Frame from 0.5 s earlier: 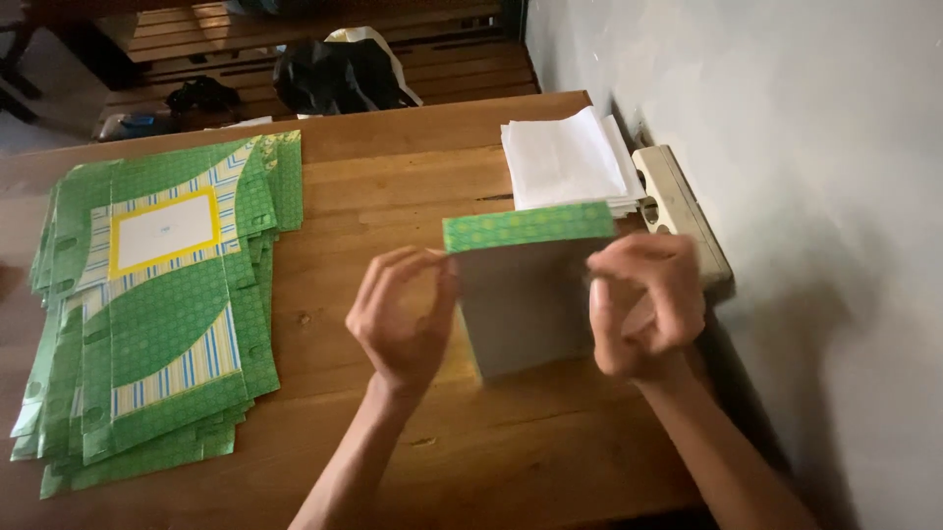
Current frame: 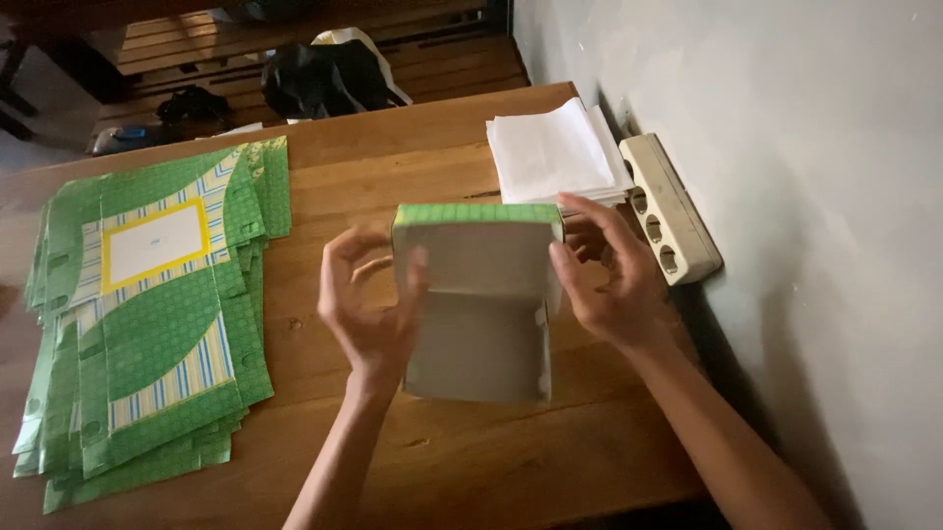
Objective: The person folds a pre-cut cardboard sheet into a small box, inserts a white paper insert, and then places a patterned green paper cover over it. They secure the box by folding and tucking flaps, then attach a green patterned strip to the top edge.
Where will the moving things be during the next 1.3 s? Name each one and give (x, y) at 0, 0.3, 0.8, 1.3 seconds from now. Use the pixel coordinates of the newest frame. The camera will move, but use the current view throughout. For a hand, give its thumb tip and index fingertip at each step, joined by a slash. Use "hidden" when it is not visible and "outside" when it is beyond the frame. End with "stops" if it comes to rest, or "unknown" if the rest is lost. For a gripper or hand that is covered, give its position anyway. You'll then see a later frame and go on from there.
left hand: (419, 251)/(381, 233) (443, 266)/(396, 230) (441, 285)/(412, 240) (431, 263)/(419, 228)
right hand: (554, 250)/(561, 200) (552, 222)/(549, 205) (555, 227)/(554, 254) (536, 194)/(531, 181)

